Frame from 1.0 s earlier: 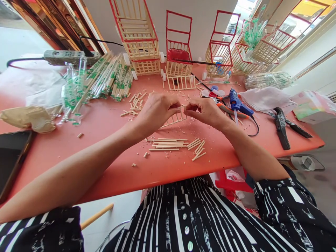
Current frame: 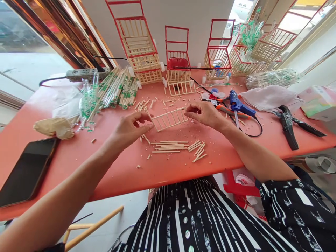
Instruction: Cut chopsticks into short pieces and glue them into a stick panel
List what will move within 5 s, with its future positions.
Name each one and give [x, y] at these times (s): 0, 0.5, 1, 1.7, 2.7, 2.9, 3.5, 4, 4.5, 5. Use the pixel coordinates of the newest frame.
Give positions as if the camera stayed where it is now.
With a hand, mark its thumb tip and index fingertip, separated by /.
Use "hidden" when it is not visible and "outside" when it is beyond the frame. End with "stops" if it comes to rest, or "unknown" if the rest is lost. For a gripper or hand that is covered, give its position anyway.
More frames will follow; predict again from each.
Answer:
ladder-like wooden stick panel: [170, 119] [169, 110] [170, 100] [168, 101] [168, 102] [167, 101] [163, 101] [164, 103] stops
left hand: [155, 124]/[152, 122] [158, 104]/[157, 108] [173, 111]/[167, 100] [189, 114]/[184, 113] [190, 114]/[184, 113] [190, 113]/[184, 112] [186, 112]/[180, 111] [187, 113]/[181, 112] stops
right hand: [184, 114]/[187, 116] [183, 111]/[191, 112] [186, 102]/[194, 105] [185, 103]/[193, 106] [184, 104]/[192, 107] [184, 105]/[192, 107] [187, 104]/[188, 103] [183, 107]/[188, 108] stops

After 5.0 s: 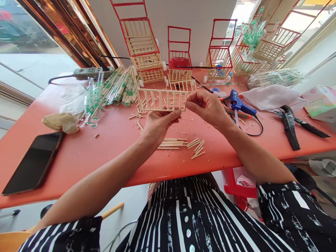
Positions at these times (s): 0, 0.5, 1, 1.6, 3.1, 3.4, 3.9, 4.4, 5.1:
ladder-like wooden stick panel: [163, 100] [162, 101] [161, 101] [168, 103] [175, 116] [178, 119] [173, 113] [170, 114] [170, 104]
left hand: [186, 111]/[179, 110] [185, 111]/[179, 111] [183, 109]/[177, 109] [188, 115]/[181, 113] [173, 115]/[170, 118] [175, 118]/[173, 120] [176, 122]/[175, 122] [180, 126]/[178, 128] [176, 118]/[170, 111]
right hand: [181, 105]/[187, 105] [180, 105]/[188, 106] [185, 99]/[186, 99] [189, 97]/[187, 92] [212, 83]/[208, 76] [200, 87]/[201, 95] [190, 101]/[191, 108] [176, 112]/[182, 118] [178, 106]/[181, 113]

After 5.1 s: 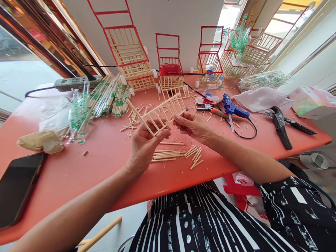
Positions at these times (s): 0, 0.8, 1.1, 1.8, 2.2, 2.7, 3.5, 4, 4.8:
ladder-like wooden stick panel: [163, 115] [148, 102] [148, 103] [144, 101] stops
blue hot glue gun: [233, 108] [231, 105] [230, 105] [193, 99] [191, 104] [190, 105] [193, 103] [195, 103] [196, 103]
left hand: [171, 130]/[163, 122] [150, 112]/[147, 117] [150, 111]/[148, 116] [146, 109]/[143, 118] [147, 111]/[145, 118] [148, 110]/[147, 117] [147, 110]/[143, 119] [148, 110]/[144, 119] [145, 111]/[143, 117]
right hand: [172, 117]/[175, 123] [238, 109]/[234, 107] [237, 113]/[234, 105] [194, 111]/[197, 113] [192, 113]/[196, 116] [190, 114]/[195, 117] [193, 114]/[198, 116] [195, 113]/[199, 116] [196, 113]/[199, 115]

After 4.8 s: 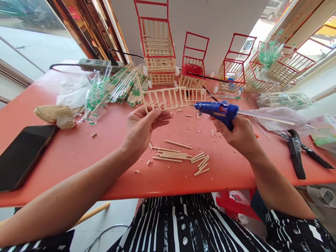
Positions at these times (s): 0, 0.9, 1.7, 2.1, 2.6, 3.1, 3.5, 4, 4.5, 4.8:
ladder-like wooden stick panel: [165, 99] [166, 99] [173, 104] [173, 105] [159, 129] [159, 129] [163, 120] [170, 104] stops
blue hot glue gun: [219, 111] [218, 111] [228, 106] [227, 108] [216, 126] [213, 130] [217, 126] [224, 114] stops
left hand: [163, 108]/[159, 113] [164, 108]/[159, 114] [167, 112]/[167, 115] [169, 112]/[164, 114] [157, 125]/[155, 122] [157, 128]/[159, 126] [161, 123]/[159, 124] [161, 111]/[162, 111] stops
right hand: [212, 120]/[214, 123] [211, 121]/[214, 124] [221, 113]/[216, 117] [228, 110]/[221, 121] [221, 132]/[216, 142] [218, 140]/[218, 149] [220, 134]/[217, 143] [224, 120]/[219, 132] [217, 120]/[217, 129] [218, 119]/[218, 128]

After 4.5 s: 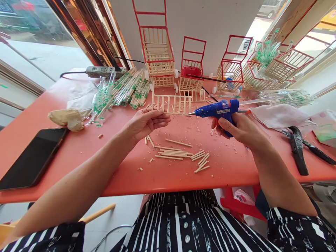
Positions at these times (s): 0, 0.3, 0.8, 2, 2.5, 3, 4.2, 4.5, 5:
ladder-like wooden stick panel: [172, 104] [171, 105] [170, 104] [175, 111] [175, 111] [175, 109] [171, 104] [172, 105] [170, 98]
blue hot glue gun: [220, 111] [220, 111] [219, 111] [226, 107] [226, 107] [226, 106] [221, 110] [218, 111] [220, 110]
left hand: [162, 111]/[165, 113] [162, 111]/[164, 113] [162, 111]/[165, 113] [168, 117]/[170, 117] [167, 116]/[170, 117] [165, 116]/[169, 116] [164, 112]/[165, 113] [169, 113]/[167, 114] [167, 109]/[164, 111]
right hand: [215, 118]/[216, 127] [215, 117]/[216, 126] [214, 118]/[215, 125] [220, 112]/[217, 121] [219, 112]/[217, 121] [221, 112]/[218, 120] [216, 115]/[214, 123] stops

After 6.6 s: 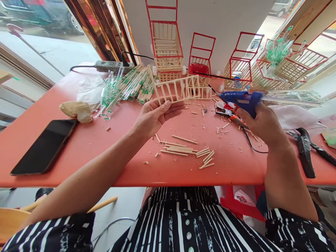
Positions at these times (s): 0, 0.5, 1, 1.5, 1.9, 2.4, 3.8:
ladder-like wooden stick panel: [177, 90] [183, 93] [187, 98] [190, 100] [194, 104] [196, 110] [192, 117]
blue hot glue gun: [244, 100] [264, 111] [257, 121] [266, 127] stops
left hand: [174, 99]/[176, 100] [178, 103]/[180, 103] [181, 108]/[183, 109] [184, 111]/[185, 111] [190, 116]/[191, 115] [187, 110]/[186, 112] [196, 108]/[195, 112]
right hand: [235, 110]/[237, 107] [260, 119]/[262, 109] [256, 128]/[256, 118] [248, 110]/[241, 108] [201, 112]/[201, 116] [201, 116]/[203, 120] [202, 117]/[199, 124]

